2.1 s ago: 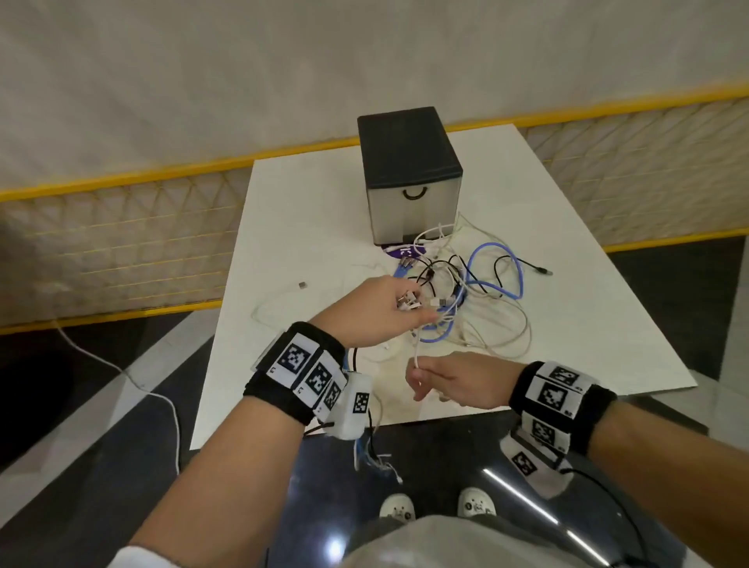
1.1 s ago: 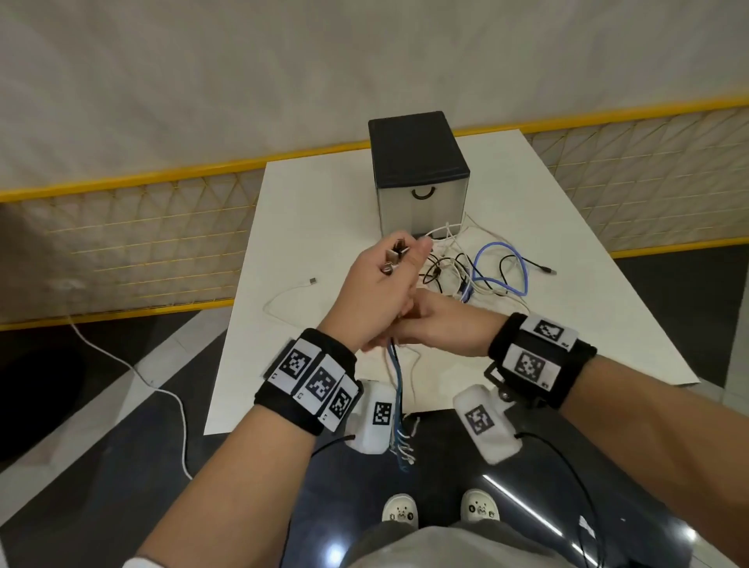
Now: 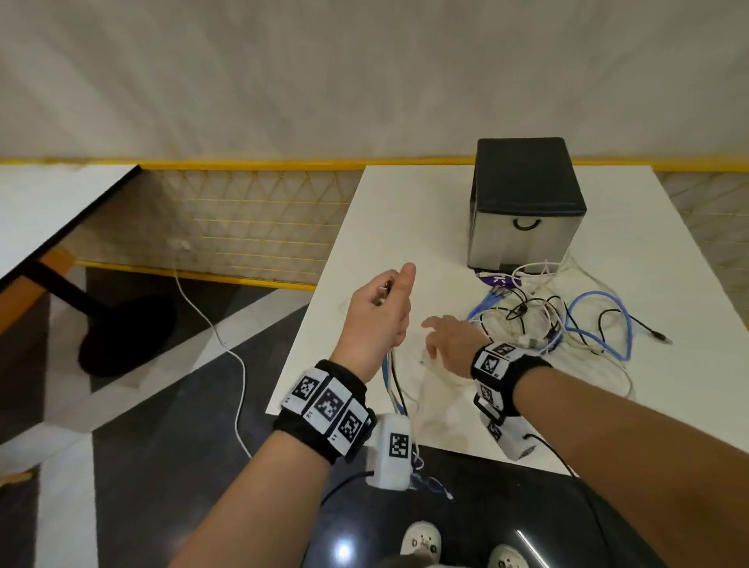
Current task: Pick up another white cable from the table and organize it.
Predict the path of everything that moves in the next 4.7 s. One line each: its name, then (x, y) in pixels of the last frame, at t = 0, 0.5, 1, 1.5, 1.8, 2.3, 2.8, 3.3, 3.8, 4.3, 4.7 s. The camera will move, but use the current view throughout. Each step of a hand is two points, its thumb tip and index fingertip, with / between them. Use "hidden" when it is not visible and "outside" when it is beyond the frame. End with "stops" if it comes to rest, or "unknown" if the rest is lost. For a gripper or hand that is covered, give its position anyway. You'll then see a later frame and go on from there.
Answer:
bundle of assorted cables: (392, 384) (380, 360) (409, 302) (421, 323) (416, 405) (416, 389) (435, 384) (434, 408) (437, 339) (440, 391) (436, 358)
white cable: hidden (447, 319) (451, 284) (501, 237) (502, 236) (497, 225) (502, 197) (494, 131) (484, 292) hidden hidden
left hand: (408, 266)/(392, 300) (404, 255)/(391, 249) (396, 167)/(400, 209) (490, 224)/(479, 255) (458, 202)/(452, 179) (443, 173)/(442, 181) (450, 151)/(449, 177) (524, 193)/(471, 155) (486, 186)/(478, 210) (509, 271)/(496, 307) (476, 235)/(494, 251)
right hand: (442, 349)/(428, 350) (431, 281)/(418, 280) (476, 313)/(475, 333) (517, 243)/(513, 267) (526, 259)/(522, 279) (542, 251)/(537, 270) (543, 251)/(539, 269) (536, 181)/(523, 197) (492, 310)/(491, 324) (437, 396)/(442, 337) (416, 370)/(415, 377)

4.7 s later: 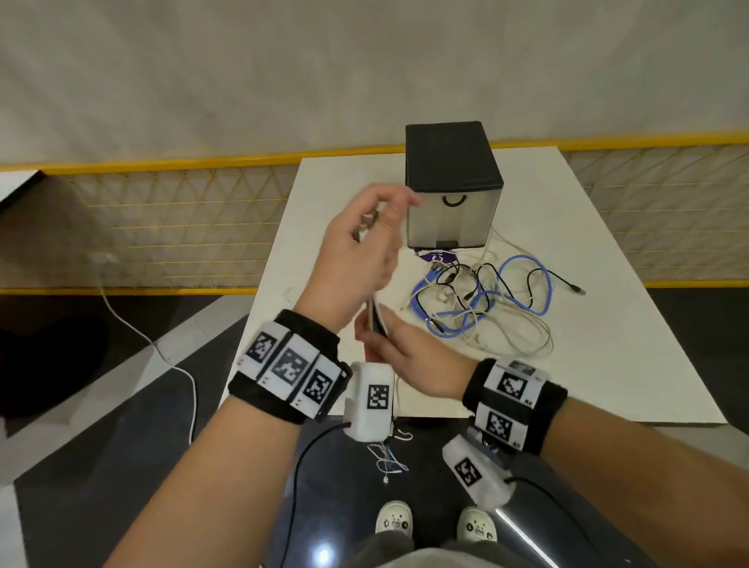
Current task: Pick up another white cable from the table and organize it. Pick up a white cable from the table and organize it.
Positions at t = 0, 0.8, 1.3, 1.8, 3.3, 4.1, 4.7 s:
bundle of assorted cables: (376, 319) (311, 325) (273, 316) (247, 323) (378, 303) (401, 328) (366, 302)
white cable: (300, 288) (300, 288) (300, 288) (283, 311) (458, 258) (498, 229) (419, 73)
left hand: (398, 196)/(415, 210) (270, 183)/(271, 232) (261, 214)/(251, 245) (227, 221)/(234, 253) (434, 185)/(451, 189) (485, 226)/(470, 250) (392, 164)/(348, 134)
right hand: (361, 335)/(361, 343) (377, 398)/(347, 368) (331, 281)/(317, 267) (307, 302)/(315, 305) (481, 309)/(489, 344) (497, 249)/(489, 274) (481, 155)/(470, 176)

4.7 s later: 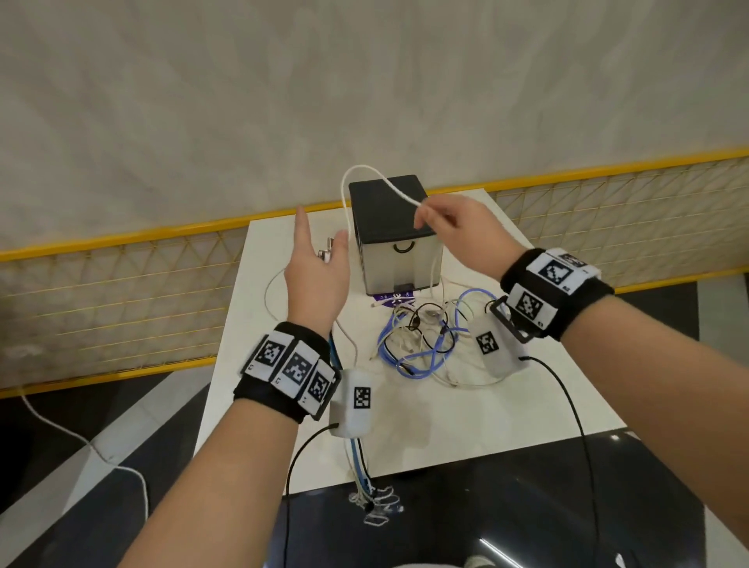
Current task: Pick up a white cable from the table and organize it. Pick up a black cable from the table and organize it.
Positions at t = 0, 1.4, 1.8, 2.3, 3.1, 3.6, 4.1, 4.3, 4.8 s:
bundle of assorted cables: (336, 361) (343, 364) (400, 370) (389, 354) (381, 352) (403, 334) (408, 335) (413, 327) (406, 333)
white cable: (365, 167) (406, 377) (431, 431) hidden hidden hidden hidden hidden hidden
black cable: (482, 316) (482, 316) (482, 316) (482, 316) (482, 316) (482, 316) (490, 294) (485, 273) (422, 272)
left hand: (343, 226)/(298, 202) (401, 234)/(396, 247) (449, 253)/(439, 288) (389, 219)/(391, 255) (371, 219)/(381, 269) (394, 227)/(402, 263) (400, 221)/(405, 261) (413, 209)/(412, 239) (406, 219)/(415, 220)
right hand: (423, 210)/(416, 228) (435, 392)/(431, 408) (385, 384)/(379, 347) (373, 390)/(384, 396) (502, 324)/(492, 324) (508, 308)/(506, 292) (507, 239)/(510, 236) (484, 209)/(503, 195) (425, 288)/(426, 272)

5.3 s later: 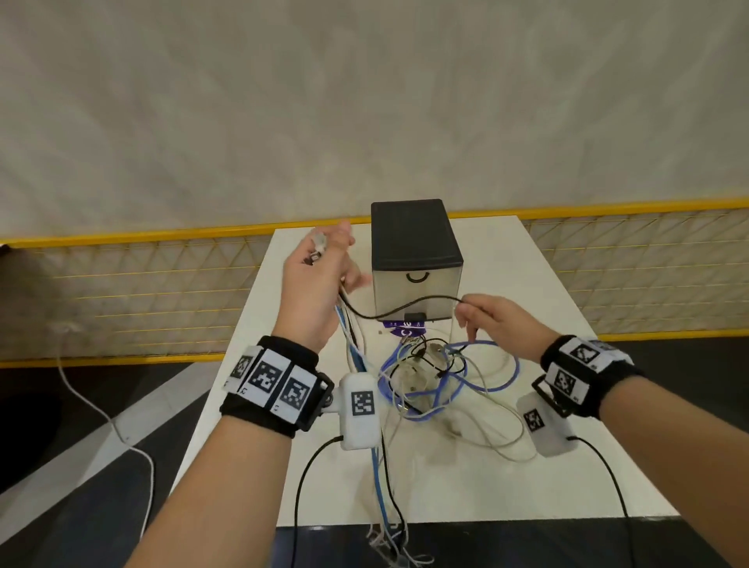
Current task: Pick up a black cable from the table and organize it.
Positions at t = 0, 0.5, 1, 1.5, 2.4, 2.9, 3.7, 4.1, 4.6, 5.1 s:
bundle of assorted cables: (357, 361) (354, 368) (357, 468) (350, 466) (324, 408) (312, 476) (306, 491) (346, 447) (337, 439) (333, 445)
black cable: (410, 305) (405, 260) (337, 270) (409, 240) (400, 342) (413, 422) (396, 414) (394, 531) hidden hidden
left hand: (346, 222)/(349, 239) (353, 224)/(354, 256) (412, 268)/(399, 283) (405, 264)/(392, 234) (371, 286)/(370, 310) (360, 343)/(363, 372) (348, 338)/(346, 376) (365, 313)/(367, 349) (293, 290)/(302, 333) (327, 308)/(331, 346)
right hand: (460, 307)/(463, 327) (436, 292)/(440, 312) (411, 283)/(412, 298) (423, 237)/(422, 255) (416, 402)/(418, 404) (451, 535)/(461, 527) (387, 436)/(446, 442) (327, 438)/(330, 448) (379, 518)/(377, 519) (336, 470)/(328, 458)

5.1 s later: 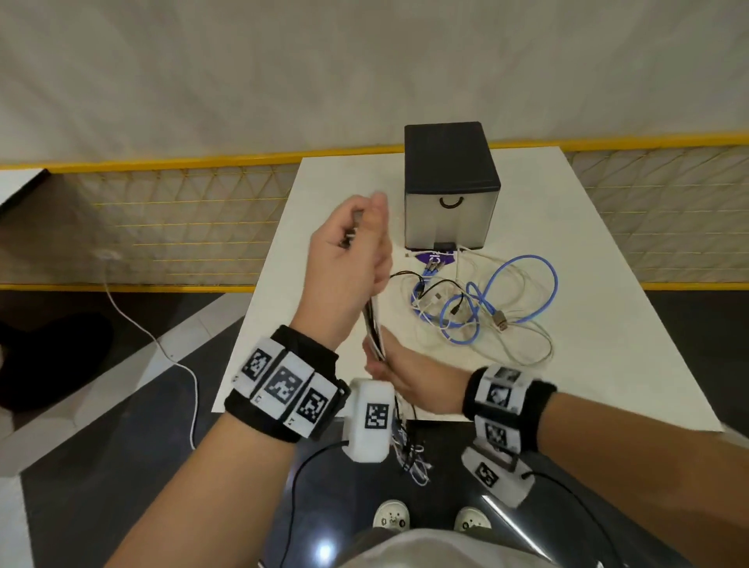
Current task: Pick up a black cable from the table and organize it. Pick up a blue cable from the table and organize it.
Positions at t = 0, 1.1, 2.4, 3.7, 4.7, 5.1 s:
bundle of assorted cables: (374, 333) (368, 322) (399, 243) (386, 258) (347, 251) (348, 348)
blue multi-head cable: (483, 299) (492, 252) (489, 230) (468, 184) (464, 99) (440, 166)
left hand: (376, 198)/(381, 230) (382, 204)/(384, 230) (382, 87)/(373, 111) (420, 133)/(421, 146) (351, 92)/(360, 111) (414, 171)/(391, 105)
right hand: (373, 361)/(365, 353) (521, 190)/(511, 194) (489, 215)/(482, 231) (474, 216)/(469, 175) (512, 120)/(526, 127) (458, 158)/(465, 169)

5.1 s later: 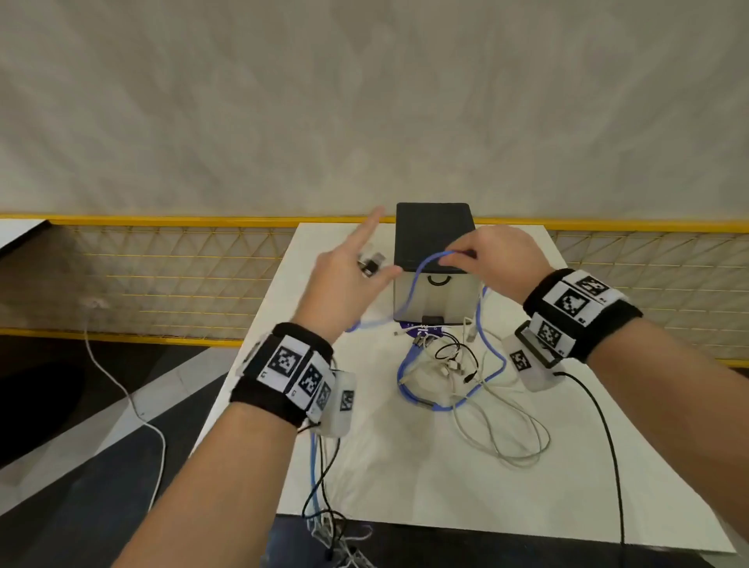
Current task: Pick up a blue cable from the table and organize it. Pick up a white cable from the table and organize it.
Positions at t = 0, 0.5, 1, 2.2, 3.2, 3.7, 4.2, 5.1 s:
bundle of assorted cables: (321, 451) (343, 360) (358, 461) (321, 416) (362, 420) (357, 449) (365, 413) (382, 375)
blue multi-head cable: (424, 263) (409, 257) (451, 289) (373, 330) (367, 412) (365, 447) (382, 427) (385, 366)
off-white cable: (497, 424) (497, 424) (497, 424) (497, 424) (497, 424) (497, 424) (463, 371) (506, 357)
left hand: (398, 265)/(378, 204) (361, 214)/(354, 231) (454, 265)/(445, 259) (372, 278)/(355, 295) (392, 292)/(379, 318) (375, 299)/(366, 320) (393, 298)/(387, 315) (399, 278)/(405, 273)
right hand: (442, 251)/(449, 261) (466, 301)/(469, 316) (456, 234)/(442, 227) (439, 349)/(427, 361) (349, 426)/(350, 431) (442, 431)/(441, 425) (465, 369)/(473, 382) (493, 333)/(489, 343)

